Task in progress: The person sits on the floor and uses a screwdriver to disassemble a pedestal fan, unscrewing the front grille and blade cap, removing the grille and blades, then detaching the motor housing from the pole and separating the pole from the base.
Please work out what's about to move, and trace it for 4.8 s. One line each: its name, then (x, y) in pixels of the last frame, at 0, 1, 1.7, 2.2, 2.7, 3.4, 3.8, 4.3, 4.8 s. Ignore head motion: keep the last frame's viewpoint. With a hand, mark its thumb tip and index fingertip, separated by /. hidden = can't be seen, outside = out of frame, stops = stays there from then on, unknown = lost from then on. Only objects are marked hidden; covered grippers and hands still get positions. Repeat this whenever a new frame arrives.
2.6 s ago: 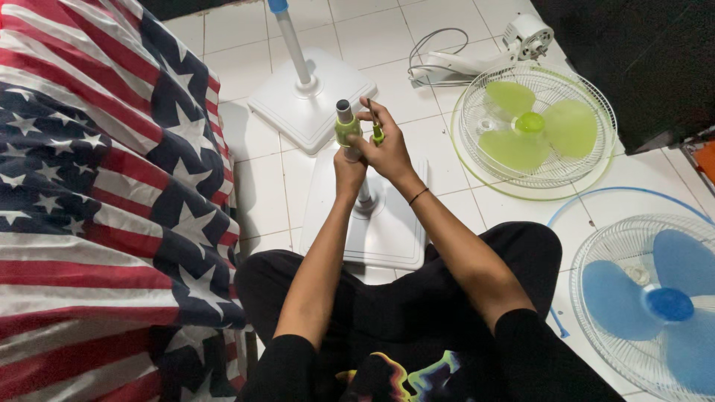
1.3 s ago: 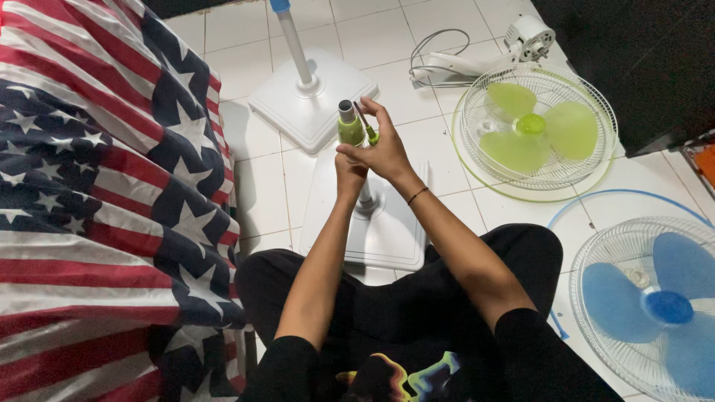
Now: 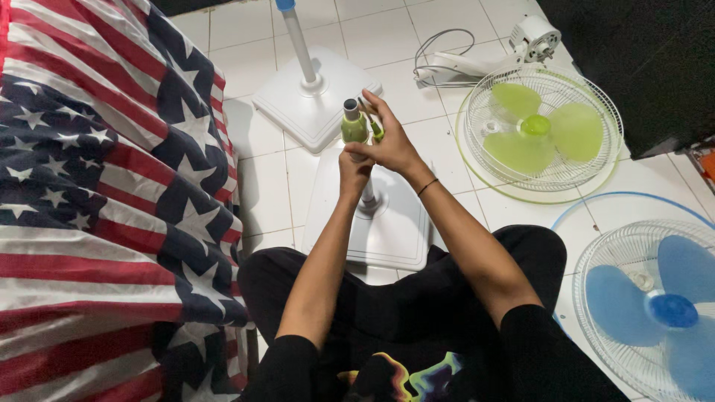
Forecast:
green-handled screwdriver: (375, 127) (378, 121) (398, 125) (376, 155) (377, 154) (393, 156) (450, 177) (459, 141) (432, 123)
green pole collar: (354, 130) (356, 128) (354, 128) (351, 128) (355, 131) (345, 112) (418, 168) (447, 139) (430, 128)
left hand: (372, 154)/(369, 155) (373, 151)/(373, 149) (359, 135)/(348, 110) (372, 125)/(350, 104) (362, 142)/(353, 111) (367, 124)/(318, 83) (427, 185)/(392, 159) (420, 211)/(407, 179) (410, 235)/(403, 204)
right hand: (348, 149)/(364, 94) (360, 137)/(360, 109) (371, 131)/(380, 98) (358, 161)/(358, 144) (360, 160)/(359, 142) (369, 162)/(378, 133) (418, 185)/(425, 152) (445, 148)/(456, 134) (428, 134)/(434, 127)

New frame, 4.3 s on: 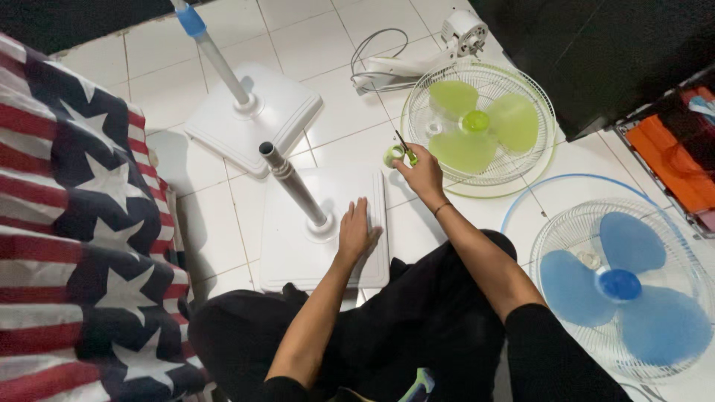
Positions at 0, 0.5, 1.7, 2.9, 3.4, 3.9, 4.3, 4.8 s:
green-handled screwdriver: (408, 153) (381, 128) (389, 194) (368, 226) (365, 229) (368, 228) (371, 222) (398, 208)
green pole collar: (394, 156) (379, 137) stops
left hand: (382, 228)/(363, 197) (377, 251)/(364, 220) (350, 231)/(343, 235) (298, 169)/(299, 169) (261, 142)/(280, 164) (269, 153)/(282, 135) (258, 164)/(286, 145) (319, 222)/(300, 202)
right hand: (394, 163)/(404, 146) (379, 142)/(384, 134) (376, 202)/(380, 199) (355, 227)/(355, 224) (352, 229)/(352, 228) (355, 227)/(354, 225) (361, 226)/(362, 220) (398, 223)/(403, 209)

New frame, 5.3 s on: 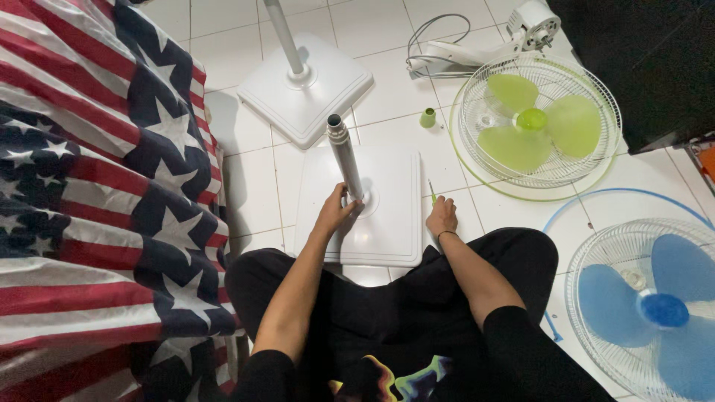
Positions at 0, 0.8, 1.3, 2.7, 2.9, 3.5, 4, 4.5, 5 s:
green-handled screwdriver: (433, 197) (441, 233) stops
square white fan base with pole: (357, 203) (360, 203) (362, 202) (361, 202) (355, 203) (353, 197) (351, 213) (350, 216) (357, 194)
left hand: (361, 202)/(348, 184) (335, 210)/(296, 203) (330, 216)/(295, 220) (305, 199)/(290, 212) (299, 197)/(290, 211) (324, 221)/(304, 172) (314, 203)/(303, 179) (325, 169)/(301, 147) (317, 129)/(303, 111)
right hand: (433, 211)/(439, 201) (410, 212)/(426, 211) (402, 213)/(425, 216) (425, 204)/(430, 182) (415, 194)/(413, 179) (406, 204)/(394, 184) (406, 197)/(403, 176) (407, 164)/(413, 124) (444, 144)/(446, 149)

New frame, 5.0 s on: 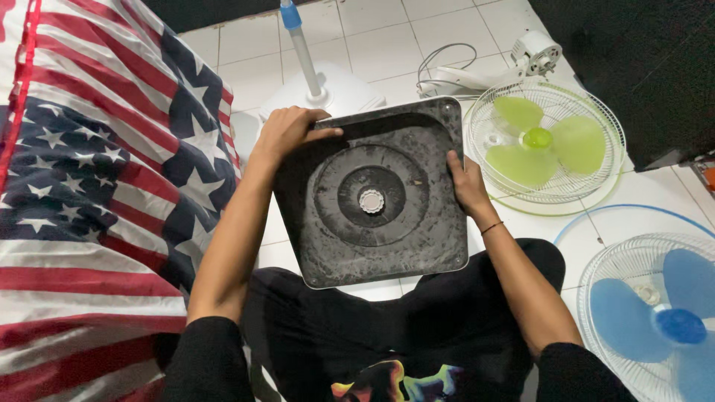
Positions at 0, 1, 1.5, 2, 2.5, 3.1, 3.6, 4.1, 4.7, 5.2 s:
square white fan base with pole: (371, 197) (367, 177) (372, 162) (372, 147) (369, 146) (366, 145) stops
white plastic locking nut: (371, 201) (371, 201) (371, 201) (371, 201) (371, 201) (356, 128) (355, 129) stops
left hand: (340, 135)/(326, 121) (338, 91)/(315, 82) (330, 79)/(314, 66) (348, 163)/(351, 125) (346, 165)/(350, 128) stops
right hand: (450, 153)/(450, 160) (451, 118)/(438, 138) (443, 90)/(438, 111) (440, 79)/(436, 102) (370, 132)/(385, 112) (361, 151)/(375, 132) (357, 152)/(364, 129) (359, 158)/(373, 130) (356, 158)/(362, 126) (357, 157)/(362, 125)

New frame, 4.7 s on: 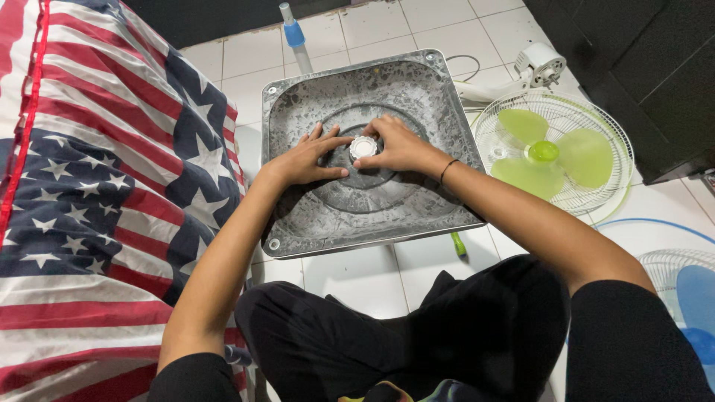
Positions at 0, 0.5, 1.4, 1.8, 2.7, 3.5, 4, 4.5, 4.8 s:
right hand: (360, 168)/(366, 136) (361, 168)/(366, 135) (359, 168)/(363, 127) (354, 164)/(355, 123) (357, 169)/(362, 131) (371, 157)/(373, 131) (373, 150)/(372, 127) (369, 163)/(372, 132) (377, 149)/(370, 130)

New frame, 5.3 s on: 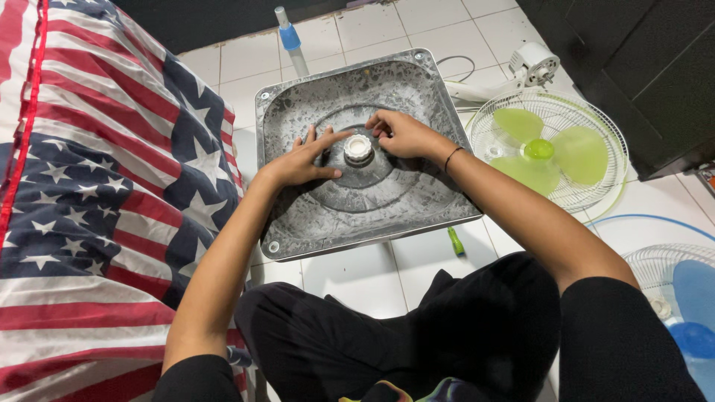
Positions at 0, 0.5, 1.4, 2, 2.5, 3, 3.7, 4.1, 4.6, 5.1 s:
square white fan base with pole: (361, 155) (362, 156) (362, 155) (362, 155) (362, 157) (352, 156) (349, 161) (348, 158) stops
white plastic locking nut: (357, 146) (358, 147) (357, 145) (359, 145) (362, 122) (416, 120) (424, 136) (441, 122) (470, 196) (466, 217)
left hand: (339, 178)/(346, 136) (341, 178)/(345, 142) (340, 177)/(342, 144) (340, 177)/(341, 137) (340, 178)/(345, 135) (332, 176)/(344, 139) (358, 161)/(346, 144) (356, 157)/(347, 146) (351, 159)/(342, 146) (351, 160)/(342, 143)
right hand: (380, 140)/(368, 127) (365, 166)/(365, 135) (367, 159)/(364, 133) (363, 164)/(345, 134) (367, 136)/(351, 106) (416, 137)/(410, 105) (424, 152)/(420, 120) (445, 139)/(446, 108) (462, 202)/(476, 190) (459, 225)/(474, 214)

